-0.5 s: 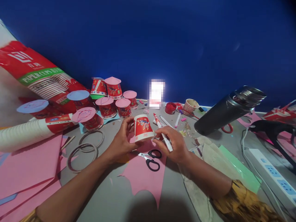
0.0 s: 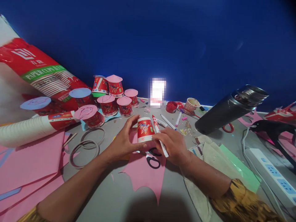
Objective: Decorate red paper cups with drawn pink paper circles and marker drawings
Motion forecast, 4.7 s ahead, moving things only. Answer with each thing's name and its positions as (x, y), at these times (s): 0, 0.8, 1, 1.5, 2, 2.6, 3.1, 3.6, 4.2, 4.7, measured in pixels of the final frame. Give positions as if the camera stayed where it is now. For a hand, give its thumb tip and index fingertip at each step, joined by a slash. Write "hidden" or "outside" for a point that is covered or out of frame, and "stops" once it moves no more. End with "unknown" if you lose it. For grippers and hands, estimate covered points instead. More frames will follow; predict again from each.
red paper cup with white rim: (145, 130) (142, 127) (142, 128) (143, 128) (143, 129) (143, 128) (141, 127) (140, 126) stops
white marker with red-stained tip: (160, 136) (166, 139) (166, 139) (165, 140) (167, 138) (168, 132) (176, 122) (183, 97) (180, 95) (178, 99)
left hand: (148, 145)/(140, 116) (142, 139)/(139, 117) (142, 139)/(139, 117) (146, 140)/(140, 118) (146, 141)/(140, 118) (143, 141)/(140, 118) (145, 139)/(139, 118) (142, 135)/(136, 116) (148, 128)/(136, 116) (148, 126)/(136, 116)
right hand: (155, 139)/(153, 139) (161, 137)/(158, 140) (161, 138)/(158, 140) (160, 139)/(157, 141) (162, 136)/(160, 139) (163, 133)/(161, 132) (172, 119)/(172, 122) (179, 97)/(178, 99) (178, 94)/(176, 97) (176, 99)/(176, 100)

